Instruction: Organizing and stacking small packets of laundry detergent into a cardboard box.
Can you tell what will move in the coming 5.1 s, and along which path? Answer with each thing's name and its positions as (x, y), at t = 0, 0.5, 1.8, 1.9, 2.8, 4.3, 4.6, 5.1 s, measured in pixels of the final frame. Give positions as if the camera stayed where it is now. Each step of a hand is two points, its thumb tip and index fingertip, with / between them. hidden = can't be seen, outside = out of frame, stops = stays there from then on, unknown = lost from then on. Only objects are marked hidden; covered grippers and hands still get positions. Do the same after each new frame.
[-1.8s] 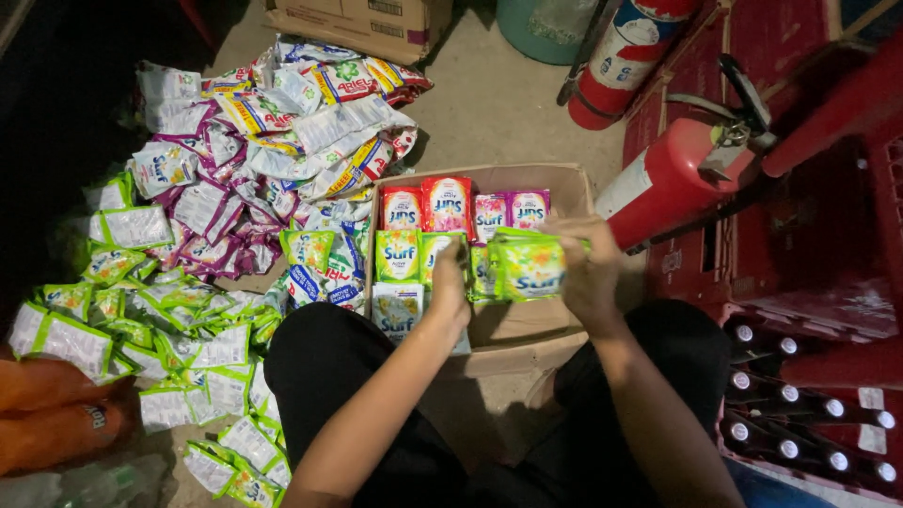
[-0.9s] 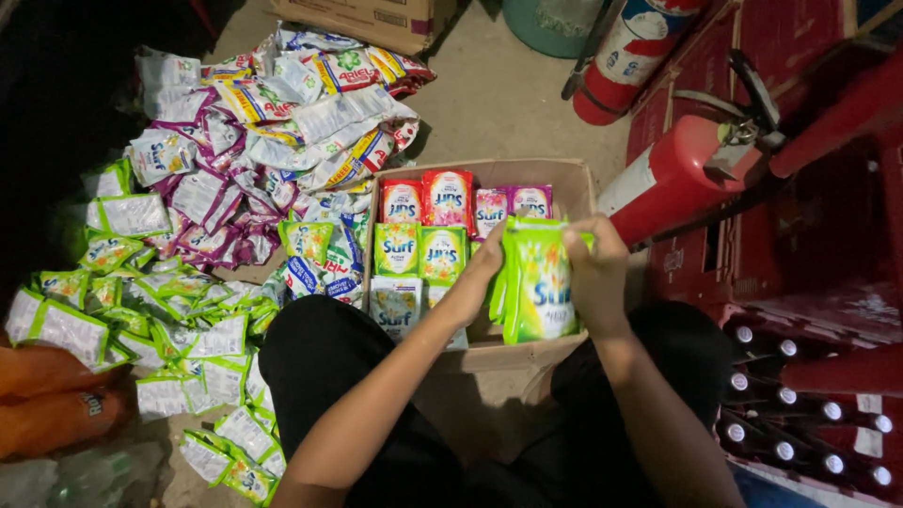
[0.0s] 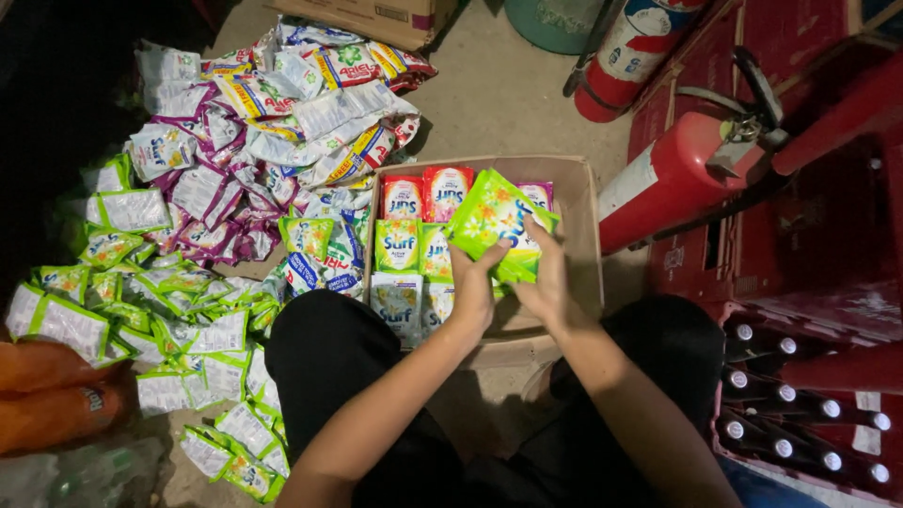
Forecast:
bundle of green Surf detergent sachets: (501, 226) (514, 268) (524, 279) (525, 288) (531, 286) (541, 284) (538, 288) (537, 280)
left hand: (506, 242)/(485, 217) (451, 225)/(493, 236) (463, 223)/(513, 252) (504, 257)/(520, 267) (525, 274)/(517, 274) (512, 298)/(511, 265) (522, 294)/(506, 260) (518, 290)/(511, 259)
right hand: (530, 218)/(505, 212) (531, 252)/(524, 250) (538, 262)/(527, 220) (531, 270)/(528, 230) (544, 253)/(526, 264) (522, 266)/(539, 235) (522, 265)/(528, 239) (517, 258)/(521, 230)

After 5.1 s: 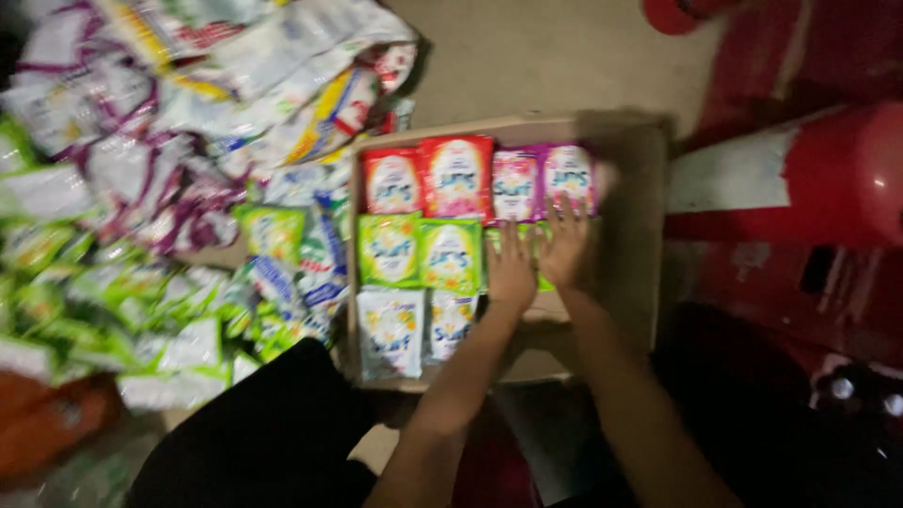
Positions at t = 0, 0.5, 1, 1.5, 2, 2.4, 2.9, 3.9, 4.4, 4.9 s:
bundle of green Surf detergent sachets: (556, 257) (538, 273) stops
strip of purple Surf detergent sachets: hidden hidden (273, 196) (273, 196) (263, 193) (263, 244) (361, 285) (396, 344) hidden hidden
left hand: (532, 262)/(529, 227) (414, 250)/(421, 244) (213, 332)/(199, 326) (232, 338)/(241, 329) (265, 333)/(275, 325) (258, 335)/(272, 324) (237, 420)/(265, 363) (371, 444)/(383, 419) unknown
right hand: (536, 229)/(546, 197) (535, 218)/(540, 199) (262, 303)/(244, 283) (224, 272)/(228, 246) (243, 229)/(252, 227) (239, 330)/(252, 319) (283, 426)/(247, 407) (506, 408)/(435, 364) (556, 405)/(561, 377) unknown

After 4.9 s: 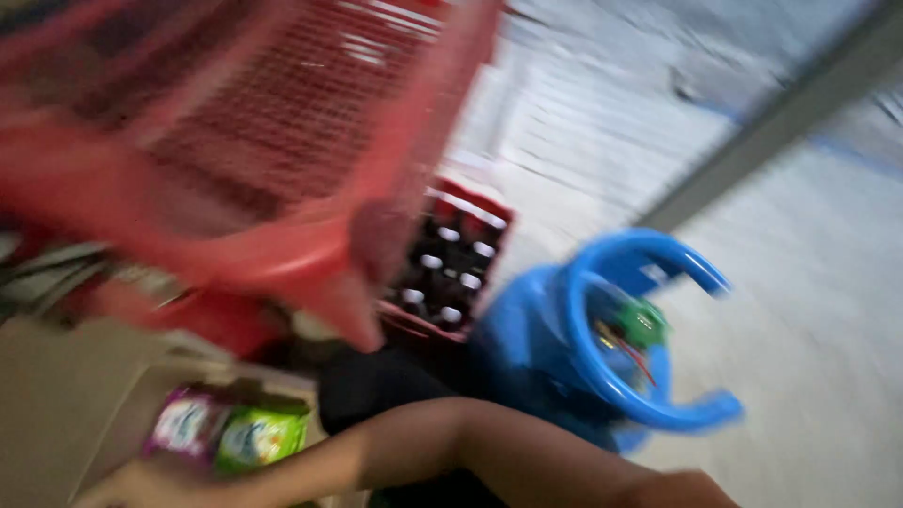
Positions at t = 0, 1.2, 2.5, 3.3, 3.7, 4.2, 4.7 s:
strip of purple Surf detergent sachets: hidden outside outside outside outside (18, 489) outside
left hand: (125, 430)/(107, 422) outside outside outside outside outside outside

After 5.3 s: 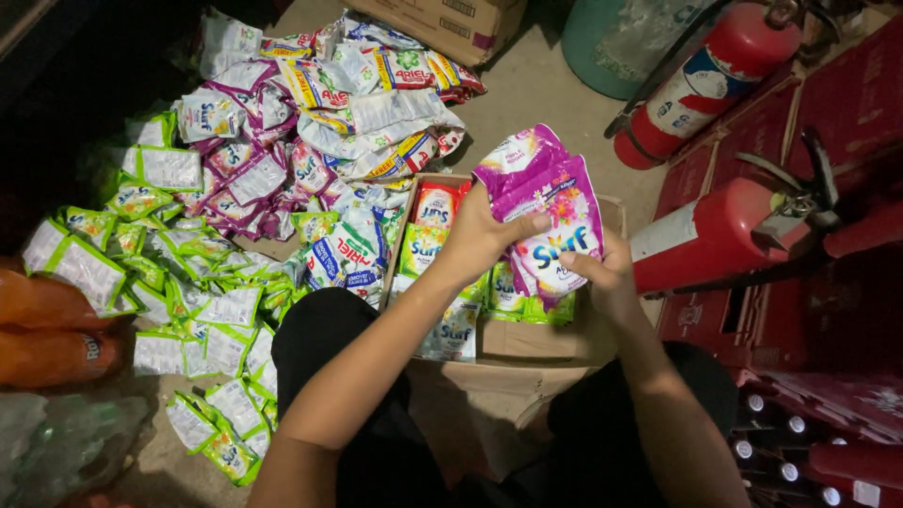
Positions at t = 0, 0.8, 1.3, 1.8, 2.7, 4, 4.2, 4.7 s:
strip of purple Surf detergent sachets: (543, 214) (558, 234) (553, 243) (544, 238) (539, 254) (536, 235) (550, 239) (553, 241)
left hand: (548, 220)/(541, 180) (557, 238)/(558, 212) (557, 229)/(552, 210) (532, 214)/(520, 176) (525, 216)/(527, 212) (517, 180)/(520, 157) (527, 222)/(534, 198) (563, 268)/(549, 213)
right hand: (565, 257)/(557, 239) (586, 221)/(583, 212) (585, 218)/(588, 213) (573, 217)/(584, 220) (563, 223)/(551, 230) (578, 277)/(569, 277) (586, 237)/(582, 236) (584, 215)/(607, 204)

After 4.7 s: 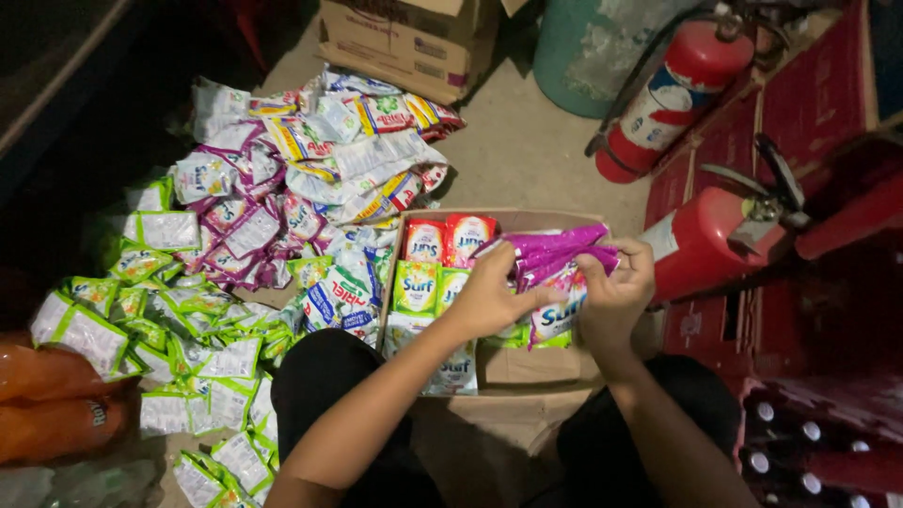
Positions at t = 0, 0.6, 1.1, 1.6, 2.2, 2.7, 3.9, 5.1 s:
strip of purple Surf detergent sachets: (553, 279) (561, 279) (579, 274) (606, 281) (555, 286) (520, 240) (529, 268) (539, 284)
left hand: (562, 307)/(547, 253) (557, 268)/(538, 261) (570, 271)/(559, 242) (568, 271)/(568, 233) (558, 285)/(550, 266) (528, 252)/(529, 245) (472, 236)/(512, 244) (485, 257)/(520, 262)
right hand: (583, 254)/(604, 243) (586, 256)/(593, 251) (611, 257)/(633, 254) (684, 237)/(670, 244) (602, 237)/(573, 244) (564, 266)/(552, 252) (551, 266)/(572, 230) (555, 280)/(578, 237)

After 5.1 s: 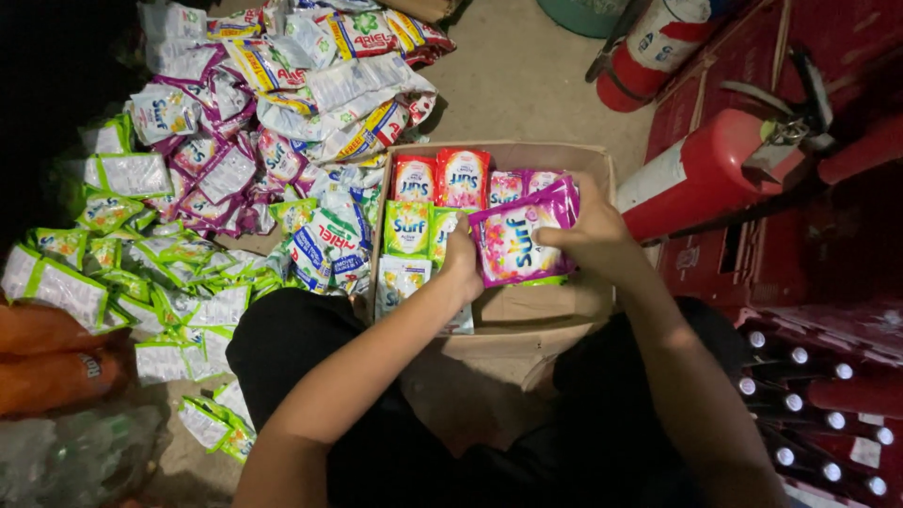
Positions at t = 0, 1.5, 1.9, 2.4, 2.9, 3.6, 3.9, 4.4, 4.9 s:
strip of purple Surf detergent sachets: (523, 238) (533, 217) (527, 246) (520, 273) (522, 241) (527, 238) (517, 239) (503, 230) (506, 250)
left hand: (463, 215)/(501, 216) (516, 201)/(512, 193) (444, 186)/(492, 207) (521, 253)/(531, 265) (528, 226)/(516, 200) (532, 220)/(523, 195) (509, 217)/(520, 214) (470, 201)/(509, 204) (496, 222)/(516, 231)
right hand: (540, 235)/(561, 184) (561, 220)/(543, 195) (571, 242)/(547, 220) (572, 214)/(533, 221) (562, 202)/(528, 206) (559, 203)/(527, 204) (523, 216)/(533, 199) (542, 201)/(533, 181) (544, 213)/(538, 186)

